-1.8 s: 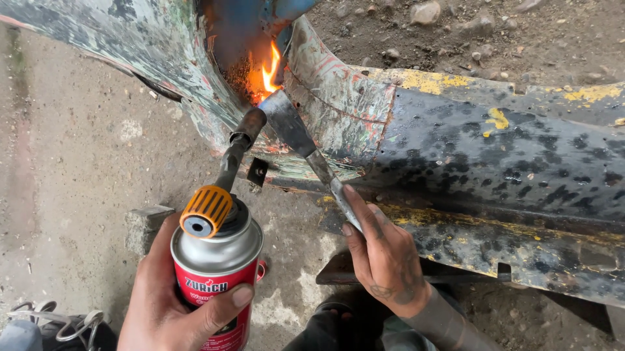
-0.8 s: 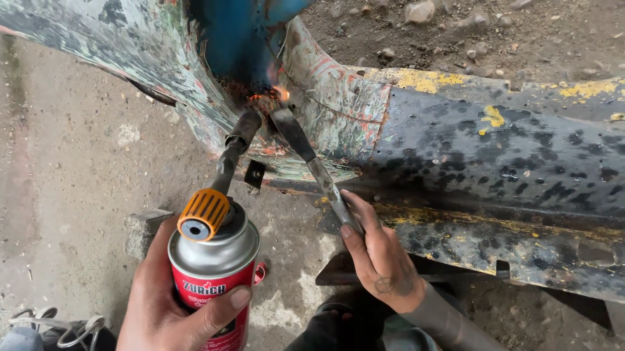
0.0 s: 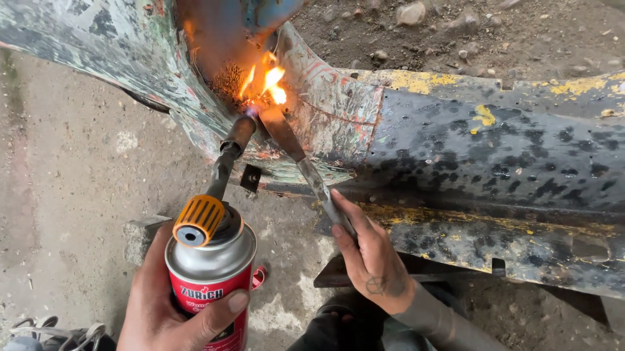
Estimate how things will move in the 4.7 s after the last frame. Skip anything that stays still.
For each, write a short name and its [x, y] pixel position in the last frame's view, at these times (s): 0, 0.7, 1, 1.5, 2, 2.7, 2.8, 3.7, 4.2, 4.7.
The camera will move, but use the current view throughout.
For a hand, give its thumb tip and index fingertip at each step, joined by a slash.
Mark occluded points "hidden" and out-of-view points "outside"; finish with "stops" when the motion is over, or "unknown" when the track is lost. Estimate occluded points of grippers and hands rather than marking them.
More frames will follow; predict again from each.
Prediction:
red gas canister blowtorch: [210, 256] [210, 254] [210, 253] [212, 250] [211, 253] [224, 237] [223, 237] [226, 239] [222, 251] [243, 253]
metal paint scraper: [306, 167] [300, 161] [302, 160] [299, 146] [302, 128] [309, 140] [308, 149] [307, 141] [301, 146] [310, 133]
left hand: [240, 301]/[218, 224] [238, 300]/[219, 224] [240, 298]/[220, 222] [242, 294]/[218, 217] [242, 296]/[220, 221] [252, 286]/[232, 213] [253, 285]/[232, 213] [254, 288]/[232, 216] [246, 304]/[218, 222] [258, 320]/[237, 246]
right hand: [334, 229]/[332, 191] [330, 222]/[326, 185] [330, 221]/[327, 184] [328, 212]/[324, 176] [327, 197]/[326, 162] [335, 209]/[333, 170] [334, 215]/[332, 176] [331, 210]/[329, 172] [331, 213]/[327, 172] [334, 201]/[332, 165]

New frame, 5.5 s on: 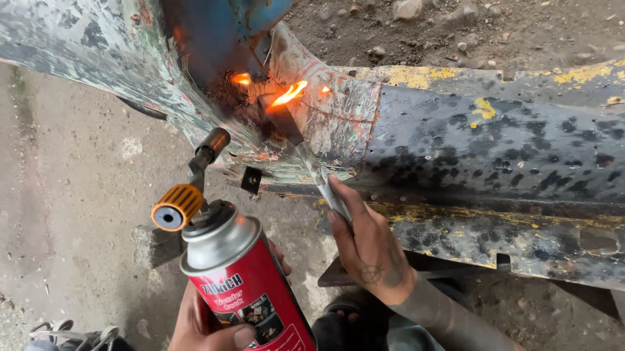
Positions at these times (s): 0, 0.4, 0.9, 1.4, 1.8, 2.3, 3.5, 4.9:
red gas canister blowtorch: [222, 247] [242, 276] [234, 264] [241, 248] [241, 239] [247, 237] [250, 229] [243, 235]
metal paint scraper: [304, 151] [302, 154] [304, 137] [303, 141] [299, 149] [306, 128] [311, 133] [321, 135]
left hand: [252, 325]/[248, 232] [270, 345]/[238, 249] [267, 337]/[256, 236] [279, 335]/[257, 240] [272, 326]/[257, 242] [277, 321]/[263, 236] [278, 315]/[261, 235] [276, 317]/[255, 228]
right hand: [332, 216]/[331, 176] [329, 216]/[326, 180] [329, 205]/[327, 166] [329, 206]/[328, 167] [327, 211]/[324, 174] [332, 196]/[330, 159] [333, 203]/[335, 163] [343, 202]/[344, 158]

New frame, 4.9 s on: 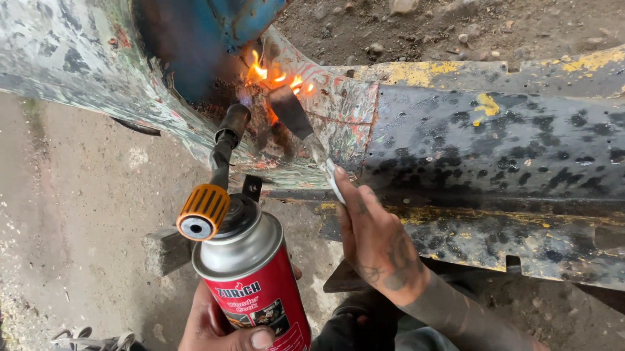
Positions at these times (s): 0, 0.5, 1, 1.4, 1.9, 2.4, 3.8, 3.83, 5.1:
red gas canister blowtorch: [237, 252] [242, 248] [238, 251] [239, 253] [239, 252] [239, 249] [235, 234] [236, 232] [223, 254]
metal paint scraper: [312, 144] [310, 134] [303, 133] [302, 135] [309, 148] [311, 149] [306, 146] [304, 143] [288, 165]
left hand: [272, 335]/[251, 242] [272, 333]/[251, 245] [270, 335]/[249, 245] [270, 336]/[248, 245] [271, 334]/[247, 247] [271, 333]/[245, 251] [271, 316]/[255, 243] [269, 315]/[252, 244] [250, 341]/[228, 264]
right hand: [340, 210]/[337, 167] [337, 203]/[334, 161] [333, 201]/[329, 159] [329, 205]/[327, 164] [332, 214]/[332, 171] [330, 215]/[332, 174] [325, 214]/[326, 170] [324, 211]/[324, 169] [327, 230]/[319, 191]

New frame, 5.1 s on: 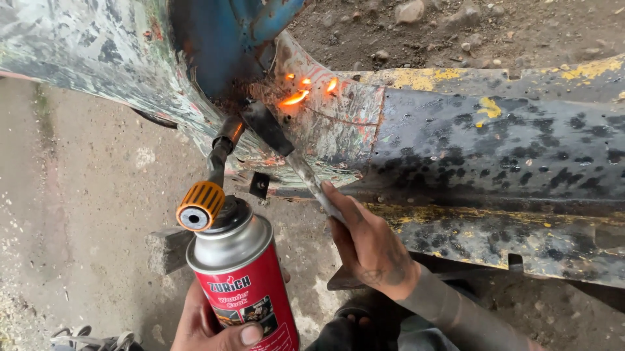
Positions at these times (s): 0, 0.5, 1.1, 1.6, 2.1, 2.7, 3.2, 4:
red gas canister blowtorch: [229, 247] [229, 244] [231, 245] [224, 246] [223, 245] [218, 249] [206, 261] [204, 266]
metal paint scraper: [296, 161] [298, 175] [295, 151] [296, 173] [289, 157] [290, 159] [290, 175] [302, 183]
left hand: [255, 331]/[234, 257] [259, 326]/[232, 255] [261, 327]/[236, 252] [261, 327]/[228, 247] [260, 324]/[225, 239] [255, 331]/[224, 247] [246, 336]/[214, 248] [234, 344]/[198, 271]
right hand: [332, 226]/[325, 186] [334, 234]/[326, 193] [329, 216]/[323, 177] [328, 229]/[323, 192] [323, 222]/[320, 182] [322, 221]/[318, 184] [325, 233]/[319, 195] [341, 237]/[331, 203]

